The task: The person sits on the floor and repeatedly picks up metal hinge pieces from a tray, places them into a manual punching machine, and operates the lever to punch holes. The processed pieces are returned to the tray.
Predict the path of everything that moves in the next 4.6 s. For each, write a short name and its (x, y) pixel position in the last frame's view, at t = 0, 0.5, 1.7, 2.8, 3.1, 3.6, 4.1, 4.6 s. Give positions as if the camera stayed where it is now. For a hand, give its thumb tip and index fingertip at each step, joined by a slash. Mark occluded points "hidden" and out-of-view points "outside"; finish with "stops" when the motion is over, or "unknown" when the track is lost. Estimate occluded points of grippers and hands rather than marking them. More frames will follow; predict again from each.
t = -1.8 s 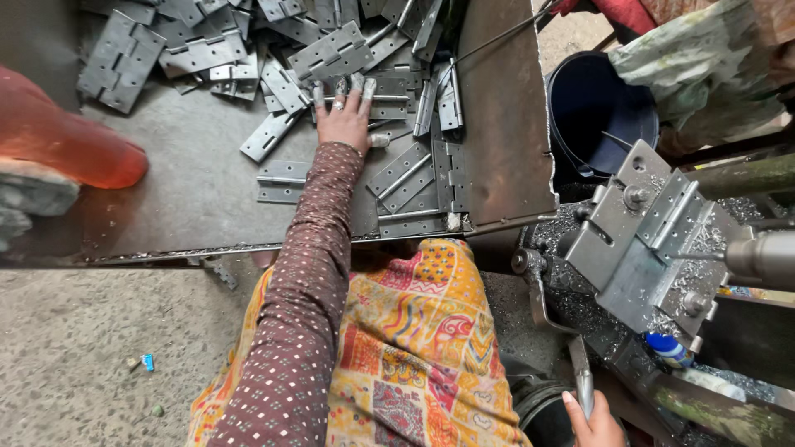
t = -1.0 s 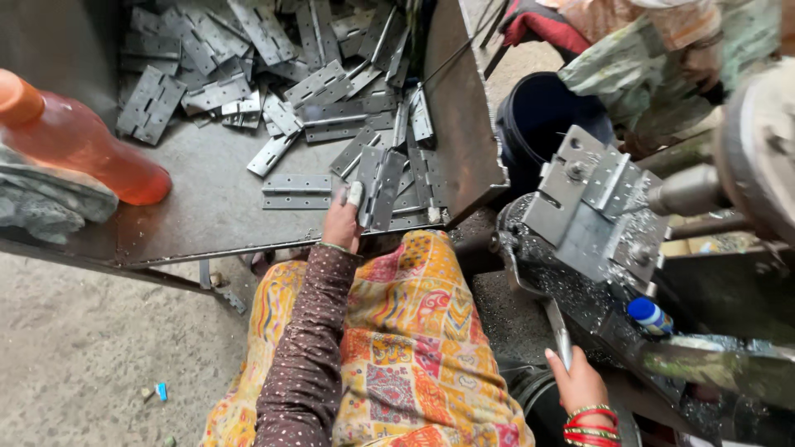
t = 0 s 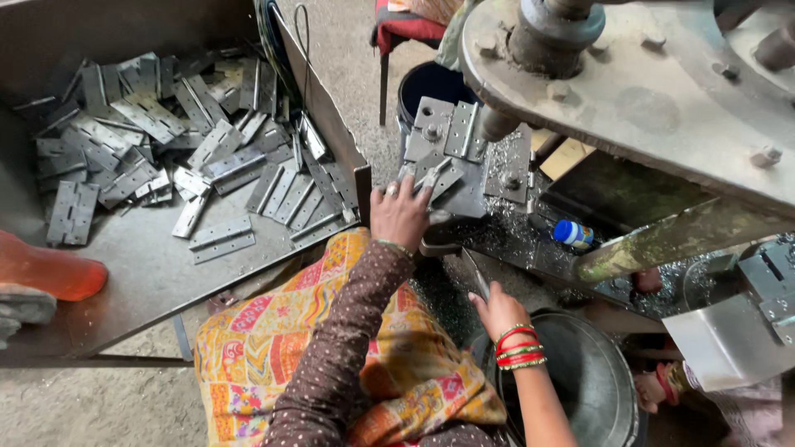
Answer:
metal machine lever: (477, 276) (477, 282) (476, 280) (473, 279) (457, 291) (464, 295) (473, 281) (463, 292)
steel hinge: (435, 178) (431, 190) (440, 186) (461, 165) (457, 160) (462, 155) stops
left hand: (419, 212)/(427, 183) (412, 226)/(428, 207) (431, 222)/(430, 189) (449, 204)/(447, 192) (449, 194)/(444, 187) (453, 188)/(451, 181) stops
right hand: (474, 299)/(495, 299) (473, 299)/(494, 299) (471, 300)/(492, 299) (468, 308)/(486, 311) (455, 310)/(468, 310) (462, 311)/(477, 314) (467, 304)/(486, 308) (459, 310)/(476, 310)

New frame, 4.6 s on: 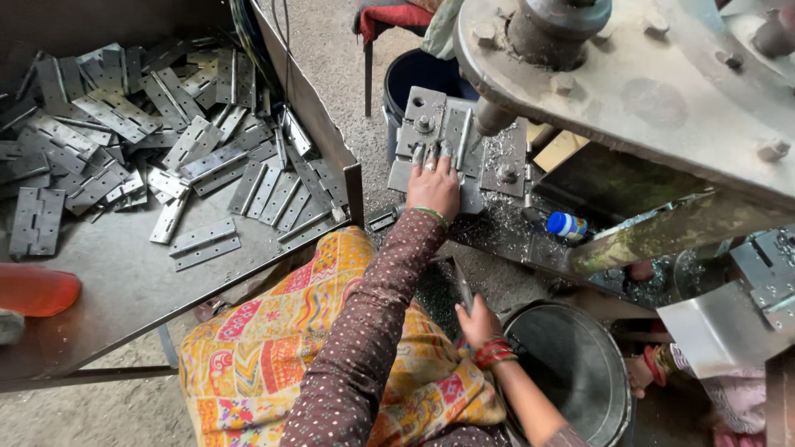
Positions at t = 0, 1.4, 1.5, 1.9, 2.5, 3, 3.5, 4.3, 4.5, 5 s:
metal machine lever: (462, 284) (475, 272) (476, 271) (475, 270) (462, 285) (475, 272) (467, 285) (470, 273) (456, 287) (470, 278)
steel hinge: (462, 139) (477, 198) (471, 173) (440, 172) (459, 172) (465, 148) (460, 154) (463, 137) (461, 139) (464, 124)
left hand: (452, 177)/(450, 167) (467, 213)/(464, 205) (471, 198)/(469, 190) (436, 204)/(423, 178) (452, 196)/(448, 185) (454, 188)/(453, 178) (447, 190)/(447, 181) (453, 179)/(451, 175) (452, 178)/(451, 174) (453, 167)/(453, 163)
right hand: (459, 303)/(475, 302) (478, 285)/(487, 284) (478, 286)/(487, 285) (473, 287)/(490, 282) (460, 300)/(473, 297) (472, 302)/(489, 302) (464, 304)/(479, 292) (465, 301)/(484, 303) (453, 304)/(467, 303) (467, 300)/(483, 301)

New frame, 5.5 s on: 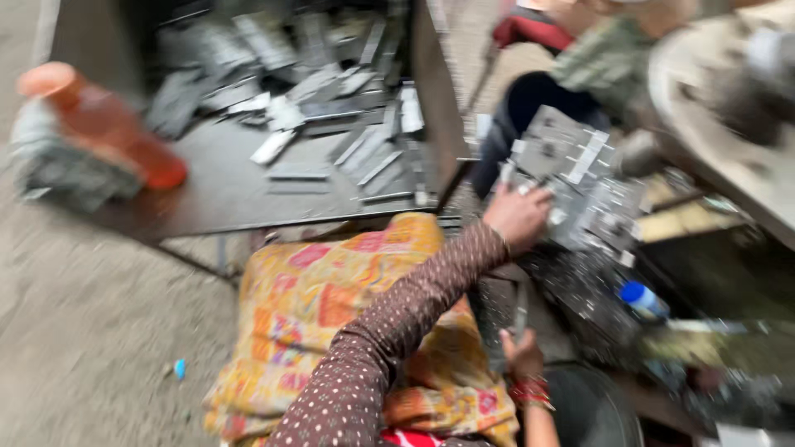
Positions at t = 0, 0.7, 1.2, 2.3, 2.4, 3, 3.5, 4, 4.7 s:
metal machine lever: (519, 310) (552, 307) (549, 307) (522, 307) (522, 305) (496, 311) (496, 310) (519, 304) (513, 309)
steel hinge: (586, 158) (586, 158) (586, 158) (586, 158) (572, 158) (572, 150) hidden hidden hidden
steel hinge: (330, 117) (330, 117) (336, 115) (551, 224) (557, 213) (558, 200) (558, 186) (570, 172) (580, 162)
left hand: (537, 226)/(542, 209) (331, 133)/(330, 100) (333, 133)/(337, 123) (537, 266)/(530, 228) (536, 256)/(530, 227) (529, 233)/(527, 221) (531, 215)/(530, 208) (540, 208)/(538, 202) (544, 197)/(542, 194)
right hand: (503, 328)/(514, 328) (536, 334)/(542, 336) (534, 329)/(540, 334) (509, 323)/(525, 329) (509, 325)/(525, 331) (487, 329)/(501, 332) (491, 327)/(505, 332) (507, 326)/(529, 332) (504, 330)/(520, 339)

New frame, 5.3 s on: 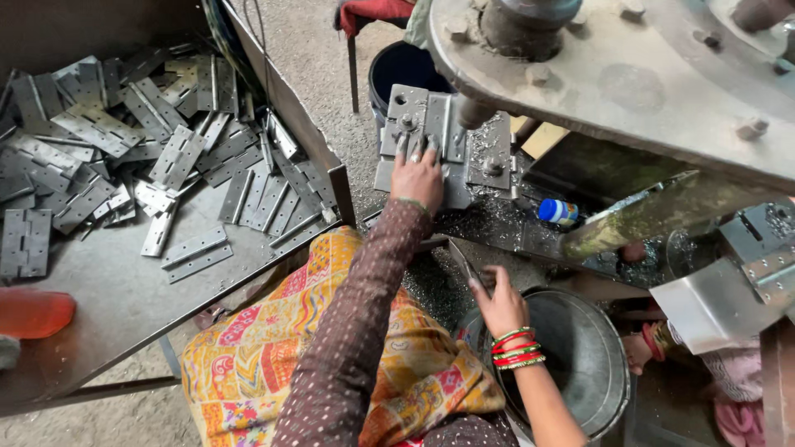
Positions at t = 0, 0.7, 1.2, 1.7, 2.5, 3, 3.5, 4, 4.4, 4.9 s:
metal machine lever: (465, 266) (468, 264) (467, 262) (460, 277) (456, 281) (457, 279) (469, 269) (455, 277) (460, 282) (468, 269)
steel hinge: (446, 127) (459, 165) (430, 161) (446, 166) (447, 172) (439, 155) (445, 143) (446, 134) (445, 121) (443, 113)
left hand: (435, 176)/(435, 173) (452, 189)/(450, 182) (437, 190)/(409, 163) (445, 206)/(436, 190) (439, 205)/(432, 192) (435, 183)/(431, 171) (434, 184)/(434, 174) (435, 182)/(436, 170) (437, 165)/(435, 161) (393, 215)/(389, 200)
right hand: (471, 287)/(488, 275) (481, 280)/(491, 268) (480, 279)/(491, 271) (455, 293)/(473, 294) (450, 296)/(464, 295) (453, 298)/(469, 300) (462, 296)/(482, 296) (454, 296)/(469, 295) (453, 298)/(470, 296) (460, 292)/(476, 291)

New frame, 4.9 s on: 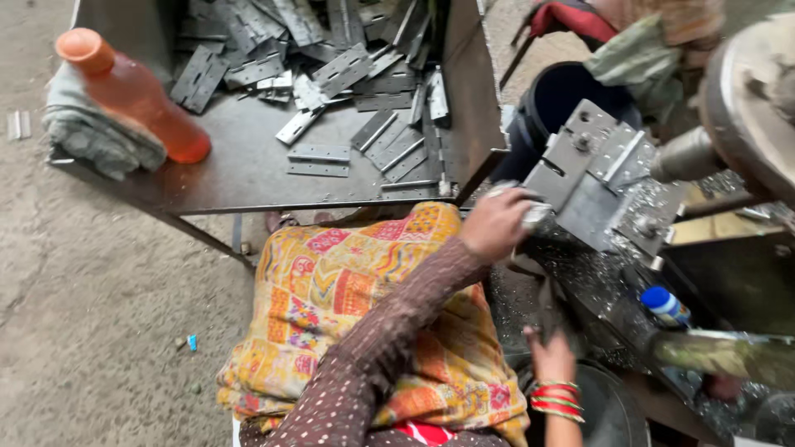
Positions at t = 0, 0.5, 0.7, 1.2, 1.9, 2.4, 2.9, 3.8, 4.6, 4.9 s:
metal machine lever: (547, 308) (565, 296) (567, 298) (562, 301) (551, 304) (552, 306) (551, 306) (557, 308) (531, 320) (529, 311)
steel hinge: (622, 158) (622, 158) (622, 158) (622, 158) (622, 158) (622, 158) (622, 158) (622, 158) (623, 158) (631, 135)
steel hinge: (376, 132) (376, 132) (397, 120) (353, 122) (511, 148) (492, 140) (494, 156) (594, 215) (594, 208) (604, 179)
left hand: (528, 221)/(531, 206) (388, 138)/(372, 112) (385, 134)/(379, 105) (348, 137)/(340, 132) (464, 159)/(470, 156) (454, 154)/(461, 154) (466, 157)/(466, 163) (577, 250)/(575, 222) (567, 231)/(570, 213) (578, 208)/(579, 192)
right hand: (529, 324)/(541, 331) (545, 316)/(557, 323) (547, 316)/(557, 322) (544, 321)/(554, 327) (535, 321)/(554, 324) (536, 321)/(553, 326) (536, 324)/(550, 333) (538, 321)/(561, 327) (519, 332)/(533, 342) (516, 326)/(527, 335)

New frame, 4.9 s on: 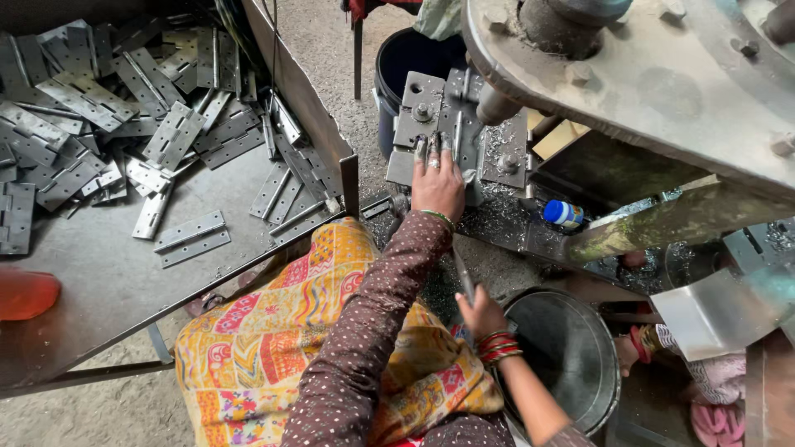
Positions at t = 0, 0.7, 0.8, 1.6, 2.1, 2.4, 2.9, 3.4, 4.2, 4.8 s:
metal machine lever: (463, 274) (460, 280) (459, 279) (459, 277) (477, 264) (477, 260) (471, 262) (456, 274) stops
steel hinge: (457, 138) (465, 130) (466, 130) (466, 114) (474, 206) (476, 151) (457, 171) (460, 157) (460, 138) (465, 125)
left hand: (451, 172)/(446, 156) (459, 167)/(454, 160) (457, 169)/(453, 161) (454, 147)/(454, 144) (459, 228)/(463, 216) (479, 183)/(479, 171) (463, 203)/(444, 179) (455, 184)/(449, 170) (450, 179)/(446, 168) (456, 163)/(453, 154)
right hand: (458, 295)/(471, 296) (456, 294)/(470, 294) (453, 293)/(467, 292) (456, 295)/(467, 295) (482, 275)/(499, 265) (484, 276)/(497, 266) (475, 277)/(490, 268) (454, 289)/(470, 290) (447, 293)/(462, 292) (454, 293)/(468, 294)

